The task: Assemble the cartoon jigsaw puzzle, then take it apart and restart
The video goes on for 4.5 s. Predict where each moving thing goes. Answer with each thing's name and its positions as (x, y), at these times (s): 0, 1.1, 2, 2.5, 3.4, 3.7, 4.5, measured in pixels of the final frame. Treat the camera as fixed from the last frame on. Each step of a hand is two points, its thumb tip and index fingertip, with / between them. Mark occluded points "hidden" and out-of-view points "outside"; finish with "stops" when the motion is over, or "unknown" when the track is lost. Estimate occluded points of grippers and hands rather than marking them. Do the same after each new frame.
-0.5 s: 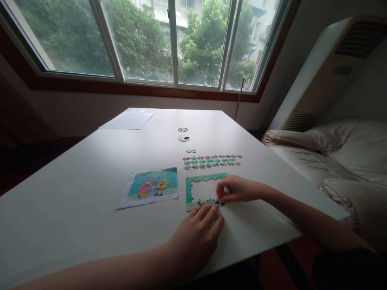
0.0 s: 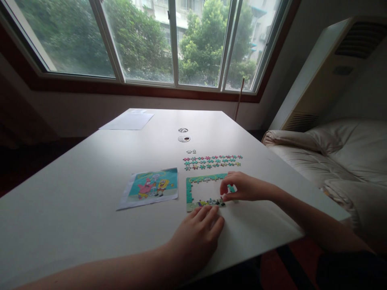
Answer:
right hand: (224, 202)/(224, 198) (227, 205)/(225, 199) (224, 196)/(224, 196) (224, 194)/(224, 196) (223, 198)/(224, 197) (223, 198)/(224, 197) (193, 153)/(191, 151)

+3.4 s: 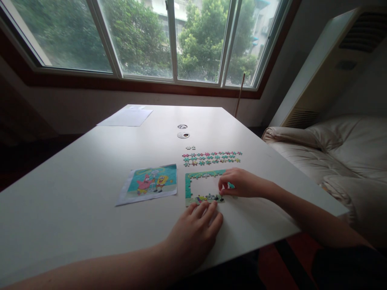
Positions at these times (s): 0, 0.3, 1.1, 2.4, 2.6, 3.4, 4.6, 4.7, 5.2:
light green edge puzzle piece: (188, 148) (188, 148) (188, 148) (226, 195) stops
small green border puzzle piece: (193, 147) (193, 147) (193, 147) (193, 147) (193, 147) (193, 147) (194, 148) (196, 148) (225, 178)
right hand: (222, 194)/(223, 193) (222, 194)/(223, 193) (192, 149)/(190, 147) (228, 195)/(227, 194) (228, 196)/(226, 195) (226, 198)/(226, 196) (194, 151)/(195, 148) (195, 151)/(196, 148) (229, 180)/(226, 178)

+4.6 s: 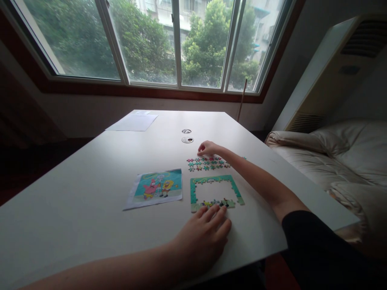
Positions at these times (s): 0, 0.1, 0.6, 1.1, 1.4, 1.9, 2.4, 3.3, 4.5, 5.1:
small green border puzzle piece: (199, 153) (201, 153) (232, 185) (238, 200) (238, 198) (239, 201) stops
left hand: (226, 237)/(230, 225) (226, 238)/(229, 225) (226, 237)/(229, 225) (226, 236)/(230, 224) (226, 236)/(229, 225) (226, 236)/(229, 225) (226, 236)/(229, 225) (226, 236)/(230, 225) (239, 226)/(241, 205) (239, 227)/(241, 206)
right hand: (199, 156)/(200, 153) (200, 156)/(201, 153) (235, 186)/(232, 183) (240, 203)/(235, 200) (239, 200)/(234, 194) (243, 208)/(240, 199) (241, 208)/(238, 200) (241, 208)/(236, 202) (243, 200)/(243, 197) (242, 200)/(242, 198)

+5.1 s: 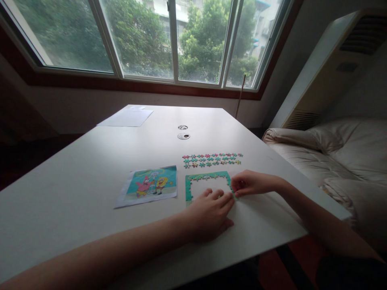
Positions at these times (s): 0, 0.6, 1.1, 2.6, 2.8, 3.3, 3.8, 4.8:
left hand: (233, 224)/(235, 203) (233, 222)/(235, 202) (233, 223)/(237, 202) (190, 205)/(191, 177) (191, 204)/(192, 178) (134, 169)/(132, 152) (132, 179)/(130, 158) (132, 179)/(130, 158)
right hand: (237, 197)/(237, 195) (238, 198)/(237, 195) (237, 198)/(237, 193) (240, 205)/(224, 174) stops

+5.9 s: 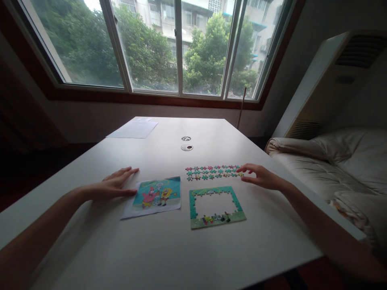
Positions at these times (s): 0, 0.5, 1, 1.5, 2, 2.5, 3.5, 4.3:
left hand: (135, 192)/(136, 170) (136, 186)/(135, 169) (186, 221)/(193, 211) (189, 237)/(199, 226) (188, 234)/(196, 224) (185, 233)/(196, 225) stops
right hand: (243, 180)/(237, 174) (249, 175)/(245, 173) (248, 177)/(245, 174) (248, 177)/(244, 174) (246, 179)/(242, 175) (245, 178)/(243, 176) (245, 171)/(243, 170) (212, 163)/(208, 162)

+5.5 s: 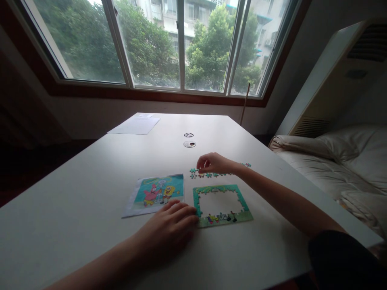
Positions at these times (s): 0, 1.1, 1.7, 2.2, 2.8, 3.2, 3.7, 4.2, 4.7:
bright pink puzzle piece: (199, 170) (215, 208) stops
pink and teal puzzle piece: (214, 165) (214, 165) (214, 165) (214, 165) (214, 165) (214, 164) (214, 163) (218, 190) (216, 193)
left hand: (190, 228)/(201, 223) (191, 227)/(201, 224) (191, 227)/(201, 224) (191, 227)/(201, 223) (179, 237)/(175, 212) (180, 236)/(178, 211) (181, 236)/(177, 211) (195, 246)/(205, 229) (212, 252)/(219, 237)
right hand: (199, 173)/(199, 171) (216, 210)/(215, 208) (217, 204)/(217, 203) (233, 167)/(233, 167) (218, 161)/(217, 161) (213, 166)/(213, 164) (213, 165)/(212, 161) (220, 191)/(218, 188) (218, 193)/(212, 191)

